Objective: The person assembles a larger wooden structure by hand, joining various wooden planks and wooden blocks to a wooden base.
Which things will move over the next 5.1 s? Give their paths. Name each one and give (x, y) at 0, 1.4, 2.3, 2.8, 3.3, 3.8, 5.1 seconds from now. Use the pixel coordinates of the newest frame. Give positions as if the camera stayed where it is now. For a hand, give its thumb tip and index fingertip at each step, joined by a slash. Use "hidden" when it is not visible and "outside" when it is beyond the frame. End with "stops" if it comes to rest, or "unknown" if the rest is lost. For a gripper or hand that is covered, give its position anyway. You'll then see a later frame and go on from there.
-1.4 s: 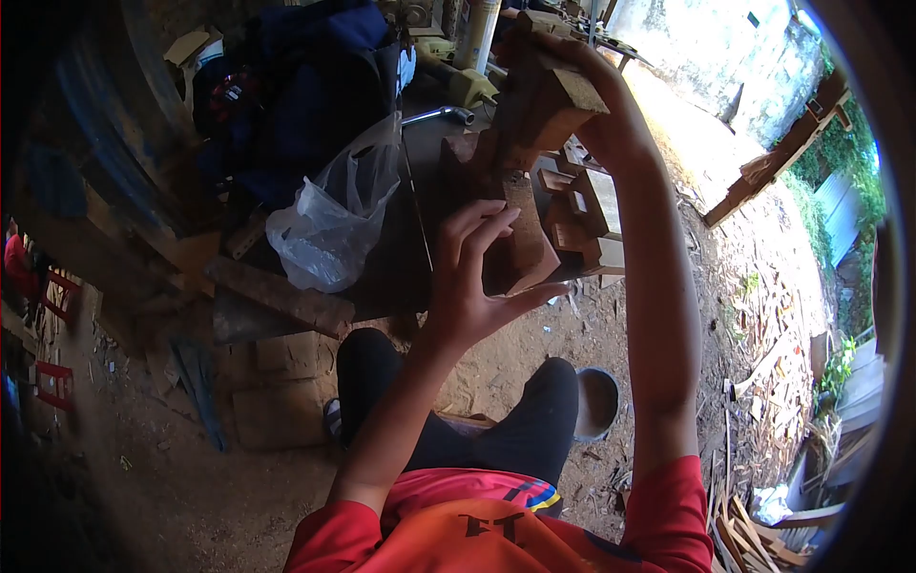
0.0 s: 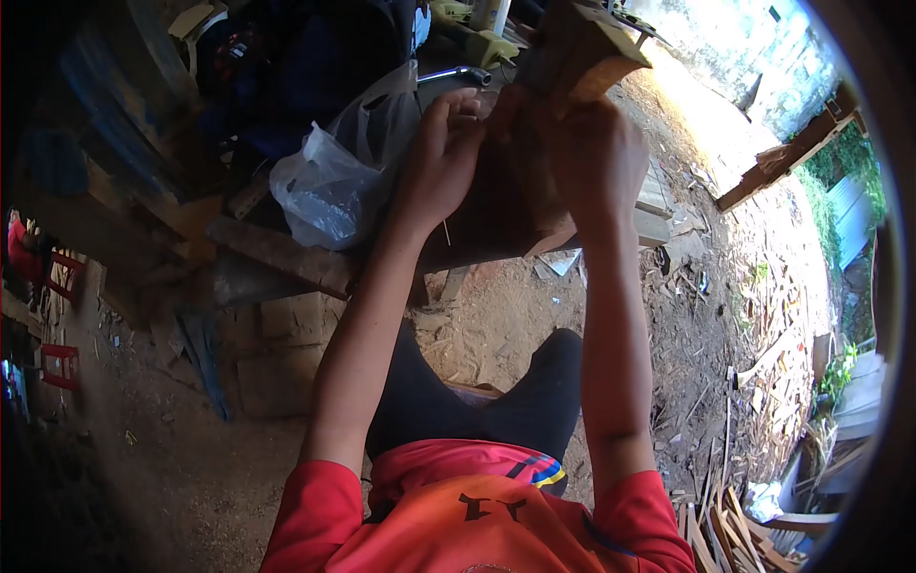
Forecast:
large wooden leg assembly with curved foot: (558, 93) (597, 111) (614, 102) (637, 88) (522, 90) (504, 105) (502, 112)
long reddish-brown wooden block: (501, 193) (501, 193) (501, 193) (510, 154) (456, 175) (483, 228) (467, 229)
left hand: (479, 121)/(476, 97) (470, 71)/(518, 75) (463, 98)/(484, 86) (564, 242)/(566, 202) (500, 251)/(483, 194) (479, 155)/(470, 138) (496, 152)/(470, 125)
right hand: (534, 107)/(568, 117) (582, 136)/(577, 129) (610, 126)/(596, 115) (622, 121)/(624, 109) (506, 118)/(525, 116) (487, 157)/(505, 135) (522, 206)/(563, 161)

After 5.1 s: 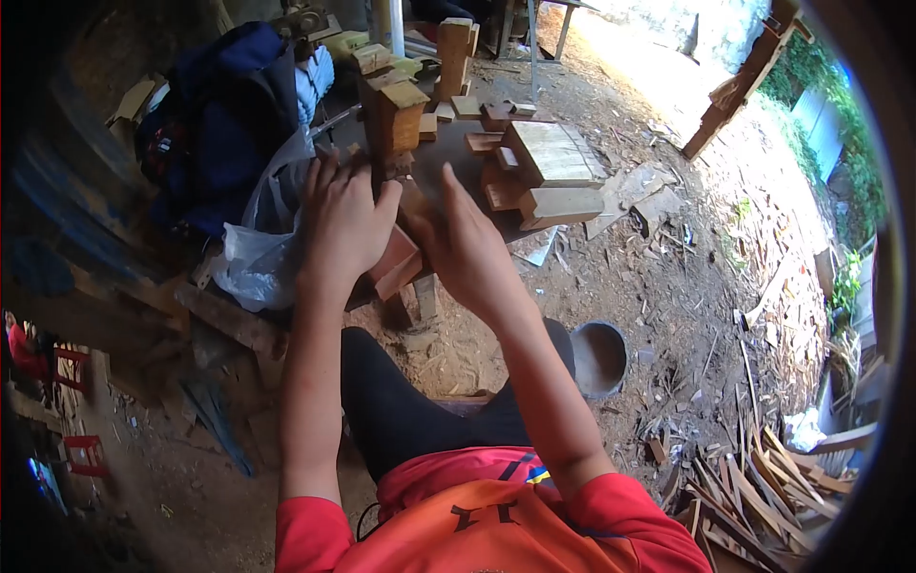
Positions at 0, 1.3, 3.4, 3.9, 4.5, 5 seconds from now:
long reddish-brown wooden block: (389, 255) (389, 253) (370, 231) stops
broad grooved wooden body assembly: (547, 169) (538, 169) hidden hidden (599, 145) (468, 46)
left hand: (388, 178)/(366, 159) (392, 178)/(364, 164) (401, 173)/(361, 133) unknown
right hand: (422, 223)/(453, 167) (532, 167)/(585, 114) (579, 54)/outside unknown

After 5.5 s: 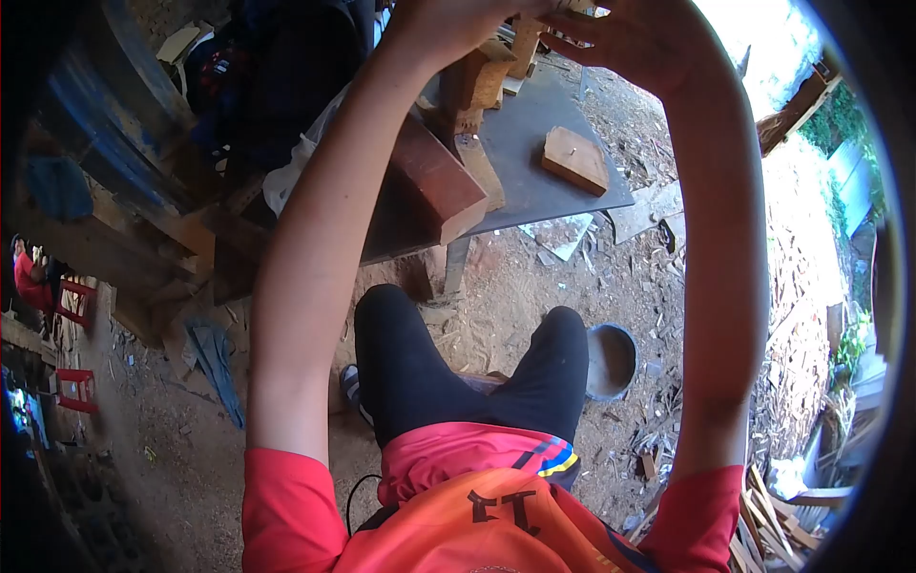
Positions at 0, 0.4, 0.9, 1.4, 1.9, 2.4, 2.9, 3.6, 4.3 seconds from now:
broad grooved wooden body assembly: (551, 9) outside outside outside outside outside outside outside outside
small flat wooden block with nail: (574, 159) (574, 159) (574, 159) (549, 117) (497, 85) stops
wooden leg assembly with drilled holes: (524, 50) (524, 50) (524, 50) (524, 50) (524, 50) (526, 49) (576, 71) (535, 82) (537, 82)
right hand: outside outside outside (545, 133)/(557, 100) (531, 31)/(554, 11) (529, 17)/(551, 3) (579, 32)/(592, 17) (540, 61)/(541, 24) (536, 61)/(550, 25)

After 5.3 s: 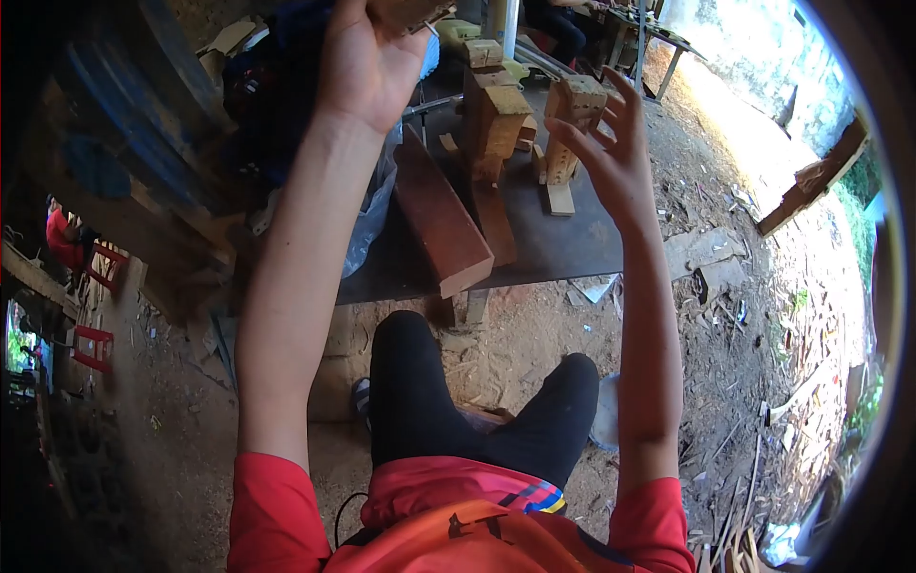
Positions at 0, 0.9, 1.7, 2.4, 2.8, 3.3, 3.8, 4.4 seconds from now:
long reddish-brown wooden block: (439, 215) (439, 215) (439, 215) (437, 215) (449, 262) (670, 246) (605, 155) (605, 155)
broad grooved wooden body assembly: (412, 14) (378, 21) (365, 16) (375, 25) (390, 5) (416, 11) (446, 31) (493, 35)
right hand: (553, 127)/(612, 74) (459, 93)/(512, 53) (462, 115)/(516, 46) (427, 272)/(461, 211) (477, 345)/(504, 283) (677, 320)/(711, 284) (603, 186)/(654, 139) (481, 138)/(531, 116)

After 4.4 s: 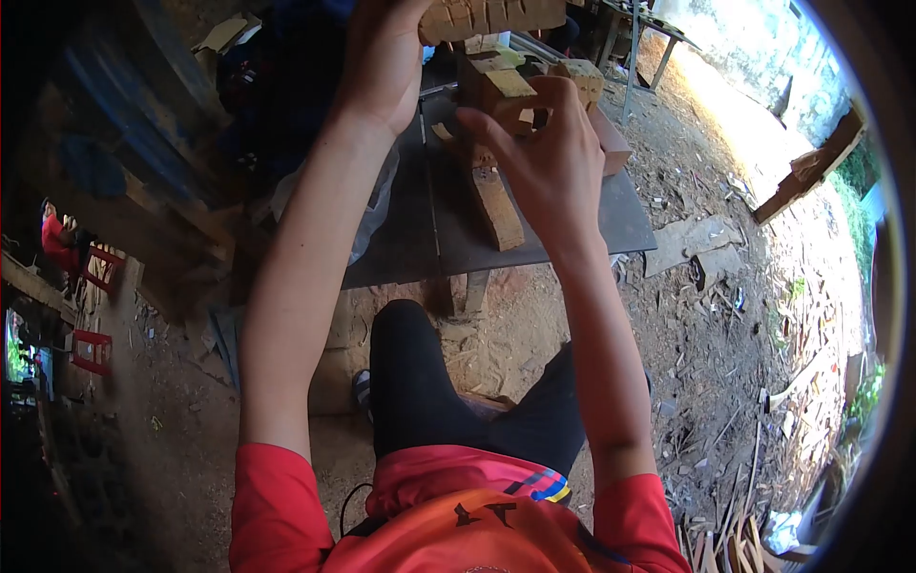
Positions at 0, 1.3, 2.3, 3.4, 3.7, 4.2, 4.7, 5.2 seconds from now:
large wooden leg assembly with curved foot: (492, 115) (448, 166) (442, 160) (452, 152) (451, 152) (449, 154) (463, 178) (463, 178)
broad grooved wooden body assembly: (494, 17) (466, 4) (463, 51) (441, 6) (437, 10) (473, 33) (469, 35) (468, 43)
wooden leg assembly with drilled holes: (577, 86) (577, 86) (577, 86) (577, 86) (577, 86) (577, 86) (577, 86) (556, 118)
left hand: outside outside outside (324, 19)/outside (321, 25)/(382, 3) (382, 26)/(412, 16) (397, 20)/(408, 9) (408, 28)/(409, 6)
right hand: (482, 117)/(531, 97) (476, 81)/(427, 85) (430, 190)/(486, 97) (448, 185)/(504, 89) unknown

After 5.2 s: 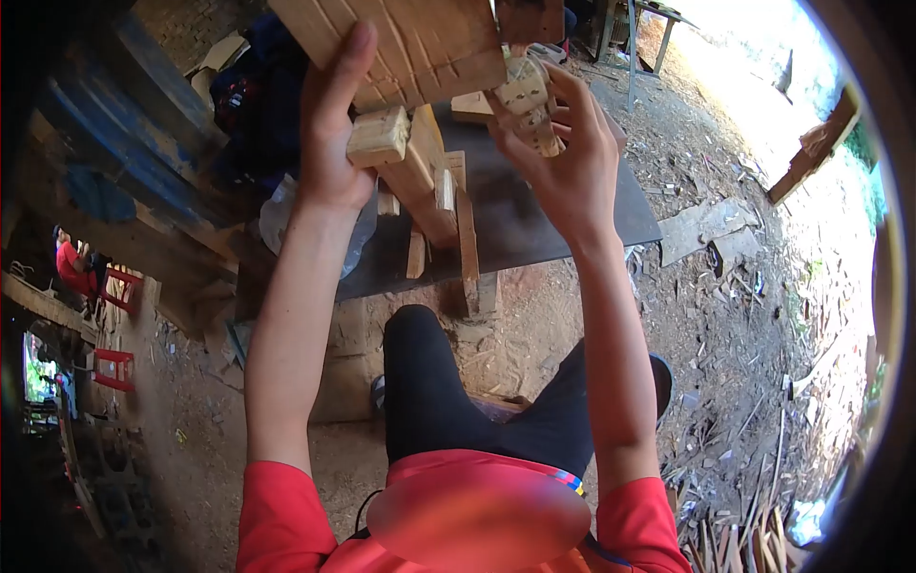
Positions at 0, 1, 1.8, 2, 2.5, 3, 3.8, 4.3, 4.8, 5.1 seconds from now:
large wooden leg assembly with curved foot: (419, 175) (419, 175) (419, 175) (419, 175) (419, 175) (419, 175) (419, 175) (419, 175) (447, 192) (442, 186)
broad grooved wooden body assembly: (422, 46) (469, 63) (463, 43) (470, 34) (472, 39) (482, 51) (481, 59) (493, 61) (483, 69) (463, 60)
wooden leg assembly with drilled holes: (531, 112) (510, 155) (505, 149) (505, 147) (506, 151) (506, 154) (511, 153) (506, 160) stops
left hand: (350, 44)/(362, 17) (419, 36)/(419, 1) (421, 42)/(414, 13) (417, 42)/(414, 18) (443, 22)/(445, 17) (449, 28)/(453, 25) (458, 30)/(468, 18) (468, 28)/(475, 24) (462, 34)/(468, 28) (442, 20)/(448, 21)
right hand: (505, 129)/(543, 73) (484, 156)/(530, 100) (476, 152)/(531, 94) (475, 155)/(530, 92) (481, 151)/(525, 95) (479, 150)/(521, 91) (484, 149)/(532, 95) (498, 192)/(569, 131) (426, 271)/(481, 215) (432, 272)/(482, 211)

